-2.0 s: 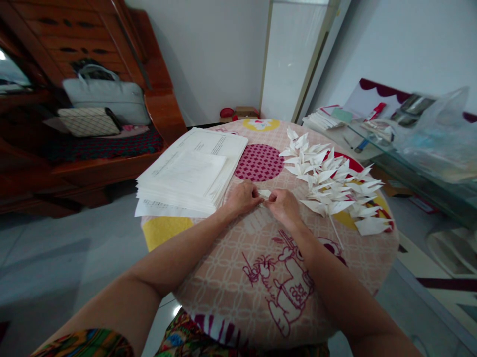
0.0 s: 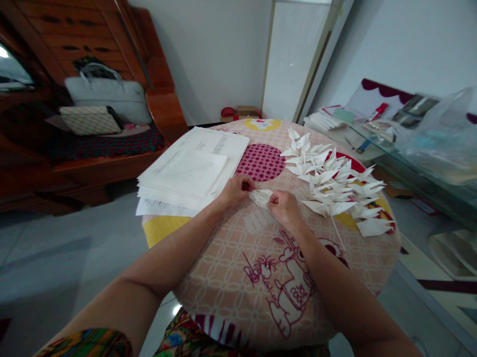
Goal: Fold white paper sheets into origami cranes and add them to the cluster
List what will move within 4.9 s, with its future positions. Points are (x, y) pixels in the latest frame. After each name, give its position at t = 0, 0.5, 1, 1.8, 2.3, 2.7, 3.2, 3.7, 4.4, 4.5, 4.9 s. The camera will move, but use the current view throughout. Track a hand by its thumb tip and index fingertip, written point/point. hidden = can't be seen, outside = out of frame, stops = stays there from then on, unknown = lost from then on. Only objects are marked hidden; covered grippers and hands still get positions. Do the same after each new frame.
left hand: (246, 194)/(255, 191) (257, 203)/(268, 202) (261, 202)/(266, 199) (257, 195)/(251, 199) (254, 195)/(251, 193) (256, 208)/(261, 207) (256, 210)/(260, 208) (254, 206)/(258, 210) (254, 205)/(255, 207) (255, 204)/(254, 206) (254, 202)/(252, 204)
right hand: (271, 204)/(268, 205) (271, 206)/(265, 203) (272, 203)/(266, 205) (274, 197)/(273, 199) (268, 207)/(263, 213) (267, 212)/(263, 213) (265, 213)/(263, 213) (267, 209)/(266, 216) (269, 207)/(266, 212) (269, 206)/(267, 211) (270, 204)/(269, 208)

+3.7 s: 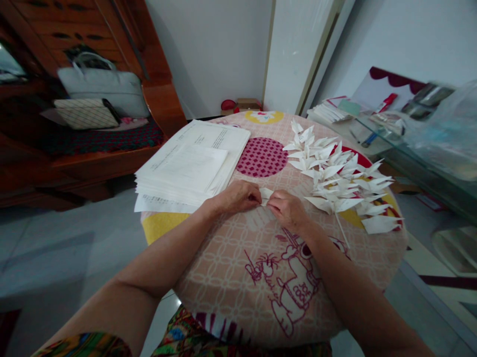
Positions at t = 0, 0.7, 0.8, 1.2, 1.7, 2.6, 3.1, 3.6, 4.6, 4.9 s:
left hand: (255, 203)/(259, 207) (255, 201)/(256, 204) (256, 200)/(256, 203) (255, 199)/(253, 201) (255, 199)/(253, 201) (261, 200)/(254, 199) (261, 200)/(254, 198) (259, 200)/(254, 198) (262, 200)/(258, 192) (261, 201)/(256, 198)
right hand: (269, 206)/(267, 212) (270, 203)/(268, 208) (271, 203)/(268, 207) (271, 200)/(271, 204) (270, 200)/(270, 202) (268, 202)/(269, 202) (282, 202)/(276, 203) (267, 202)/(267, 202) (269, 203)/(269, 203) (271, 194)/(271, 189)

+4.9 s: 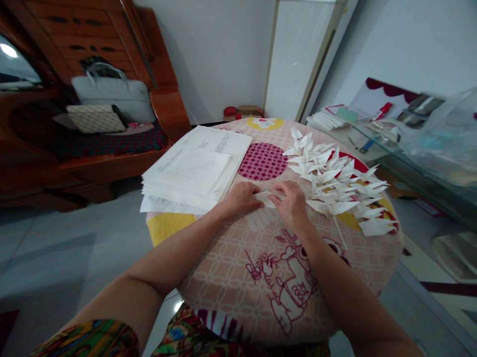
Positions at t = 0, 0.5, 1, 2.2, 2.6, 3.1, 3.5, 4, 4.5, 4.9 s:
left hand: (262, 203)/(256, 201) (257, 201)/(256, 200) (261, 203)/(259, 200) (270, 192)/(261, 197) (268, 195)/(260, 199) (268, 200)/(265, 200) (266, 201)/(267, 197) (264, 203)/(268, 201) (257, 202)/(261, 205) (258, 211)/(262, 207)
right hand: (271, 196)/(271, 191) (268, 197)/(274, 205) (265, 204)/(277, 212) (267, 195)/(269, 205) (267, 198)/(269, 204) (269, 191)/(271, 195) (276, 199)/(278, 205) (273, 204)/(265, 204) (270, 210)/(267, 212) (268, 213)/(265, 213)

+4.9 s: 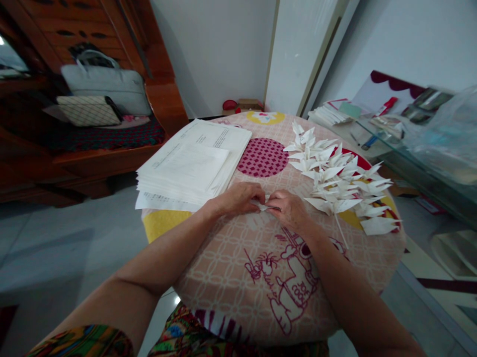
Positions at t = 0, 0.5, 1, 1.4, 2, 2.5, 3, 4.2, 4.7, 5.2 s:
right hand: (268, 210)/(265, 210) (265, 211)/(266, 211) (269, 203)/(268, 210) (271, 202)/(269, 208) (267, 203)/(265, 209) (269, 202)/(268, 207) (271, 202)/(268, 206) (267, 203)/(267, 204) (276, 205)/(269, 204) (266, 203)/(268, 203)

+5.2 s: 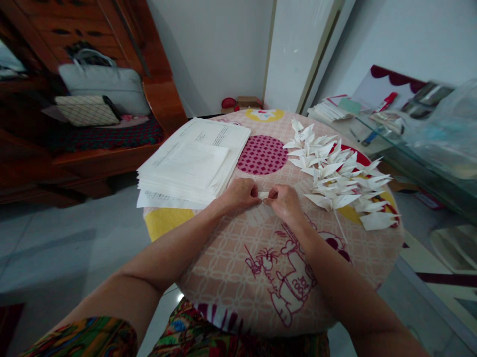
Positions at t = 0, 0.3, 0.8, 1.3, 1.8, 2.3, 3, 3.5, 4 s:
partly folded white origami paper: (263, 195) (263, 197) (260, 197) (265, 195) (271, 182) (272, 193) (275, 201) (271, 189) (274, 188)
left hand: (257, 199)/(254, 199) (254, 199)/(254, 200) (256, 187)/(261, 187) (265, 198)/(255, 200) (272, 185)/(265, 189) (276, 196)/(268, 198) (282, 202)/(270, 203) (277, 189)/(270, 194) (275, 186)/(267, 179)
right hand: (265, 200)/(268, 200) (266, 200)/(268, 201) (268, 201)/(268, 202) (268, 199)/(272, 202) (275, 185)/(274, 191) (280, 183)/(279, 196) (276, 183)/(276, 188) (274, 185)/(276, 194) (278, 184)/(280, 193)

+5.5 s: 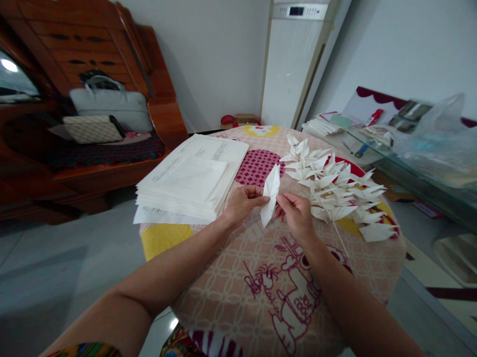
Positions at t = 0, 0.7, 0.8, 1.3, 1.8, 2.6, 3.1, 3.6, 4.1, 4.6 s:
partly folded white origami paper: (271, 195) (269, 197) (270, 197) (272, 198) (271, 198) (272, 198) (271, 200) (272, 202) (273, 200) (271, 207)
left hand: (273, 199)/(267, 199) (272, 199)/(268, 199) (273, 199)/(268, 200) (274, 201)/(267, 200) (273, 202)/(267, 203) (275, 201)/(272, 201) (274, 202)/(272, 204) (277, 201)/(275, 206) (278, 201)/(267, 204) (277, 201)/(269, 204)
right hand: (276, 196)/(274, 206) (275, 199)/(271, 201) (275, 200)/(272, 202) (274, 200)/(273, 203) (273, 200)/(275, 206) (272, 200)/(277, 204) (272, 200)/(277, 205) (272, 200)/(279, 206) (274, 200)/(277, 207) (268, 208)/(280, 218)

